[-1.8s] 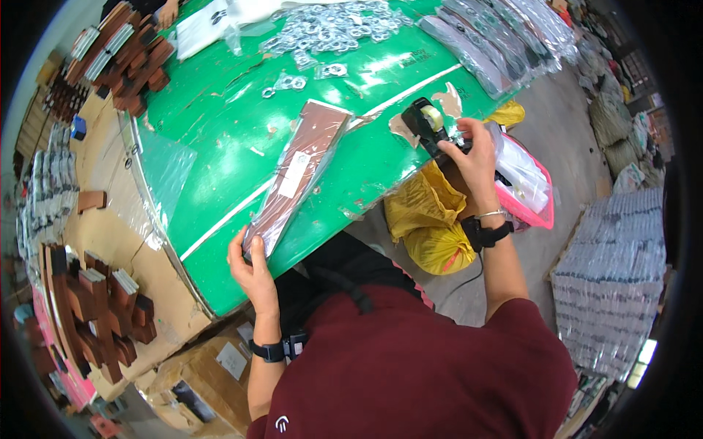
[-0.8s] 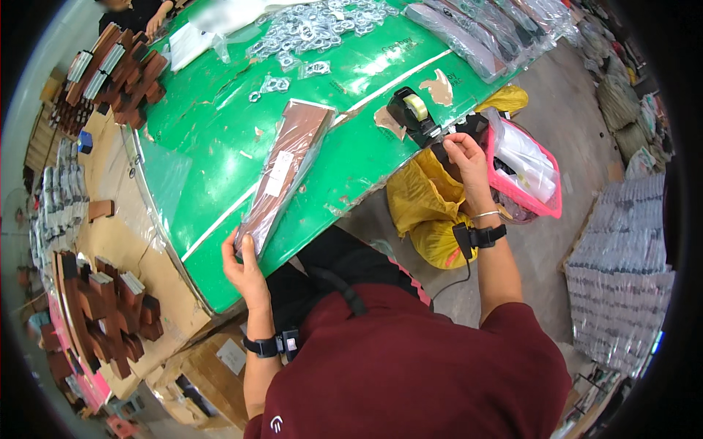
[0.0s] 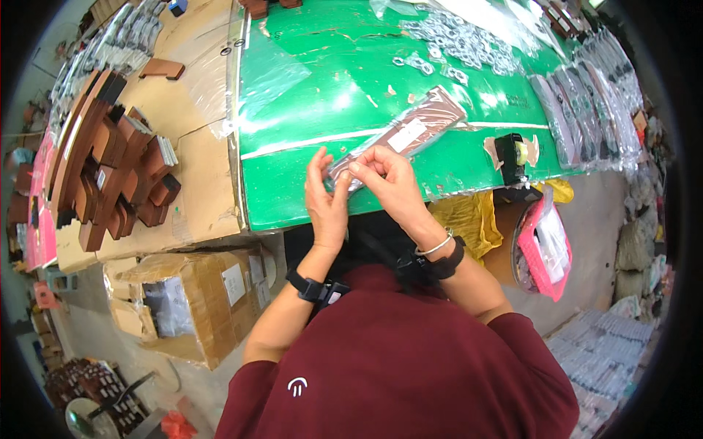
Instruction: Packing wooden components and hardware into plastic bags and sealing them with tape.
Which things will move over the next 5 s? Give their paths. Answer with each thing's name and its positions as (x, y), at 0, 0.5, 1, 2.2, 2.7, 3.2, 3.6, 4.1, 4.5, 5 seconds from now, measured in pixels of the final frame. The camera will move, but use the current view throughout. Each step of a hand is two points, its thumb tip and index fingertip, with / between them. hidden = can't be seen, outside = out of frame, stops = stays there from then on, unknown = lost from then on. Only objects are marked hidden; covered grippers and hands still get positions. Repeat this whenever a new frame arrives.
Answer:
plastic-wrapped package of brown wooden parts: (402, 137) (416, 138) (420, 140) (395, 148) (404, 145) stops
small strip of clear tape: (350, 165) (360, 163) (368, 170) hidden hidden hidden hidden hidden hidden hidden
small strip of clear tape: hidden hidden hidden hidden hidden hidden hidden (513, 172) (508, 191) (501, 195)
left hand: (347, 174)/(321, 148) (354, 177)/(338, 153) (354, 176)/(352, 162) (325, 178)/(324, 167) (361, 195)/(342, 135) (389, 174)/(399, 117) (387, 169)/(399, 118) (387, 168)/(400, 118) (387, 170)/(400, 118) (394, 172)/(403, 118)
right hand: (353, 167)/(356, 171) (360, 162)/(371, 166) (370, 176)/(386, 161) (348, 196)/(359, 183) (595, 354)/(599, 359) (565, 222)/(564, 208) (497, 176)/(514, 170) (513, 176)/(520, 175) (507, 197)/(505, 195) (493, 200)/(494, 201)

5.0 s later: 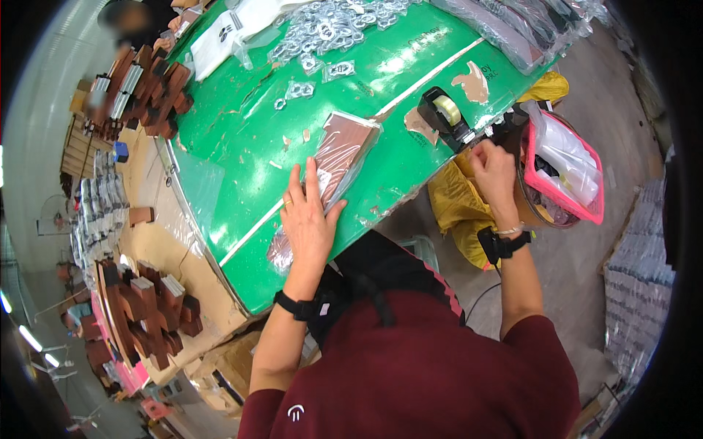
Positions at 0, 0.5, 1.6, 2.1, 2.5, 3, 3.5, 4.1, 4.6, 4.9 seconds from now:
plastic-wrapped package of brown wooden parts: (322, 187) (322, 187) (330, 195) (323, 190) (316, 194) (304, 219) (273, 255) (476, 14) (485, 21) (485, 21)
small strip of clear tape: (473, 148) (419, 181) (360, 195) (347, 187) (336, 183) (315, 205) hidden hidden hidden hidden
left hand: (339, 205)/(306, 161) (337, 197)/(318, 153) (347, 206)/(346, 167) (334, 194)/(327, 155) (317, 189)/(310, 156) (282, 207)/(296, 191) (215, 248)/(245, 211) (293, 227)/(298, 204) (283, 237)/(284, 221) (239, 336)/(234, 312)
right hand: (466, 159)/(470, 159) (422, 184)/(425, 184) (359, 196)/(365, 198) (344, 190)/(355, 171) (334, 187)/(346, 171) (322, 208)/(316, 178) (344, 196)/(288, 171) (499, 49)/(504, 26) (486, 33)/(489, 20) (347, 204)/(334, 197)

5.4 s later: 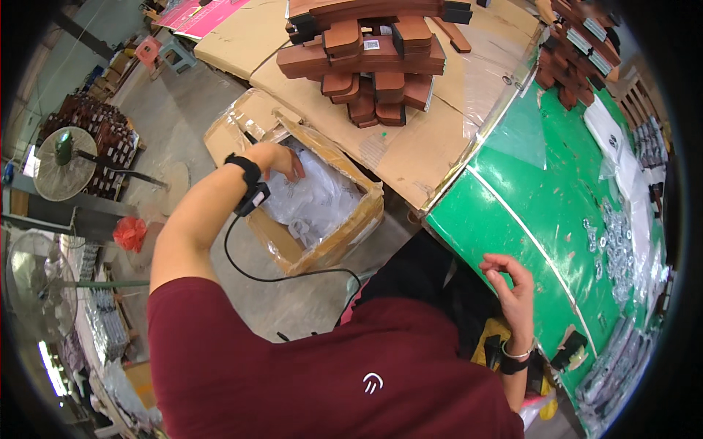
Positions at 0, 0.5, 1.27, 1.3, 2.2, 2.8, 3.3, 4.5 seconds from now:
thin translucent plastic sheet: (302, 189) (276, 183) (493, 212) (503, 215) (518, 243) (528, 234) stops
left hand: (293, 185)/(298, 179) (269, 176)/(281, 160) (483, 192)/(474, 132) (484, 190)/(477, 141) (474, 271)/(507, 249) (466, 267)/(492, 235) (456, 269)/(482, 228) (357, 32)/outside
right hand: (490, 272)/(487, 258) (457, 256)/(454, 244) (484, 232)/(481, 209) (494, 234)/(488, 213) (525, 253)/(531, 259) (500, 233)/(505, 214) (498, 241)/(517, 212) (517, 277)/(528, 261)

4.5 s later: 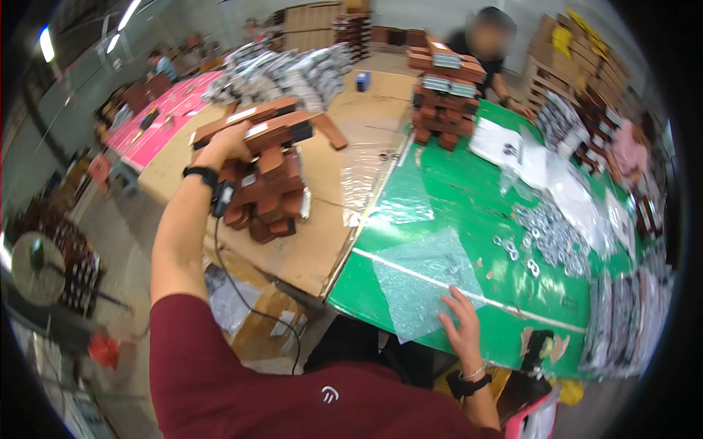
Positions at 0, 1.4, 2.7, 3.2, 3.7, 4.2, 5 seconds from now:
thin translucent plastic sheet: (428, 283) (428, 283) (428, 283) (439, 268) (411, 301) (409, 316) (409, 316)
brown wooden piece with white label: (275, 127) (468, 255) (413, 290) (489, 251) (445, 239) (413, 289) (430, 290)
long brown wooden piece: (279, 137) (461, 263) (415, 293) stops
long clear plastic bag with printed symbols: (387, 181) (387, 181) (387, 181) (387, 181) (387, 181) (387, 181) (385, 161)
left hand: (244, 166)/(249, 130) (395, 335)/(417, 308) (330, 226)/(331, 218) (428, 252)/(424, 228) (393, 326)/(403, 324) (379, 285)/(388, 281) (391, 188)/(385, 192)
right hand: (438, 317)/(443, 299) (463, 320)/(484, 274) (428, 324)/(441, 283) (477, 303)/(503, 277) (449, 298)/(477, 256) (429, 321)/(434, 278) (433, 252)/(432, 244)

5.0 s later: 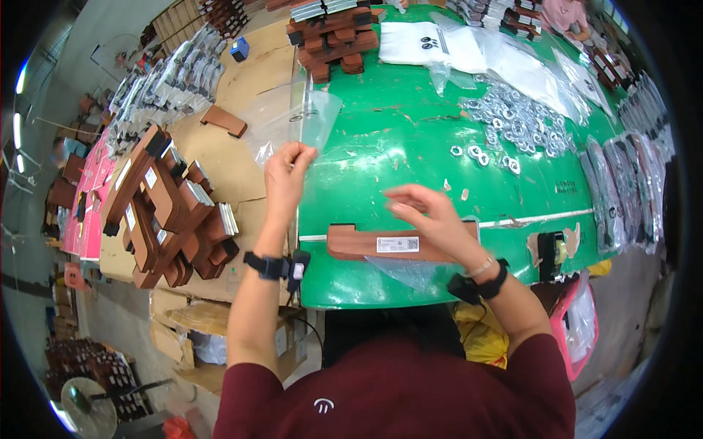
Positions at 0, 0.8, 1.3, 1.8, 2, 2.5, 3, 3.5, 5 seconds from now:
thin translucent plastic sheet: (404, 270) (400, 260) (398, 254) (384, 254) (386, 247) (363, 291) (386, 229) (367, 265) (393, 228)
brown wooden piece with white label: (401, 244) (401, 244) (399, 231) (400, 272) (403, 270) (378, 268) (406, 236) (390, 247) (370, 253)
long brown wooden piece: (401, 254) (400, 248) (400, 244) (402, 267) (404, 263) (375, 279) hidden hidden (381, 250)
long clear plastic bag with printed symbols: (291, 123) (322, 183) (216, 212) (271, 213) (279, 206) (313, 215) (375, 202) (386, 235) (404, 246)
left hand: (311, 152)/(307, 158) (319, 225)/(312, 210) (174, 253)/(167, 239) (258, 231)/(237, 208) (281, 210)/(261, 189) (359, 262)/(353, 219) (434, 303)/(450, 290) (438, 344)/(461, 328) (367, 231)/(367, 205)
right hand: (391, 209)/(387, 197) (349, 218)/(357, 204) (416, 245)/(425, 220) (419, 277)/(406, 240) (423, 276)/(414, 242) (391, 279)/(373, 264) (422, 263)/(406, 249) (400, 272)/(391, 246) (396, 284)/(396, 233)

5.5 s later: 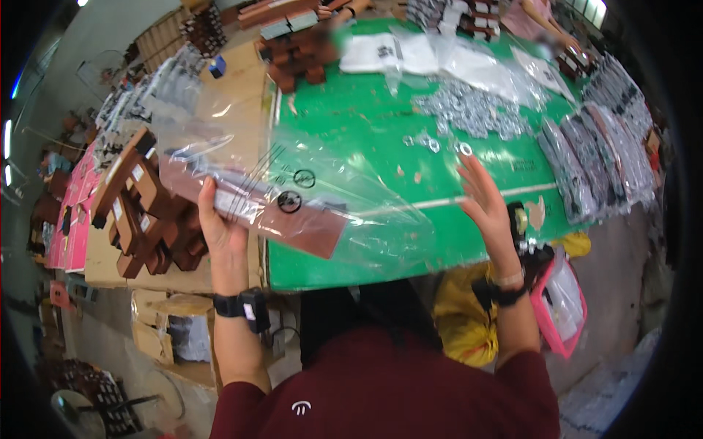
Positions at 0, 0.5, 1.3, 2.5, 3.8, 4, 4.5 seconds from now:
thin translucent plastic sheet: (264, 191) (283, 205) (329, 231) (336, 229) hidden hidden hidden
brown wooden piece with white label: (253, 212) (287, 227) (334, 239) (338, 239) stops
long brown wooden piece: (256, 201) (287, 213) (334, 230) (336, 231) hidden hidden hidden
long clear plastic bag with printed symbols: (286, 187) (303, 197) (354, 217) (365, 218) stops
left hand: (206, 183)/(218, 168) (221, 226)/(232, 190) (286, 247)/(283, 232) (287, 249)/(281, 230) (260, 200)/(279, 215) (235, 192)/(234, 194) (352, 222)/(356, 199)
right hand: (460, 202)/(471, 156) (373, 159)/(374, 161) (398, 250)/(405, 223) (483, 159)/(475, 151) (383, 252)/(368, 213) (385, 257)/(370, 216) (423, 153)/(429, 140)

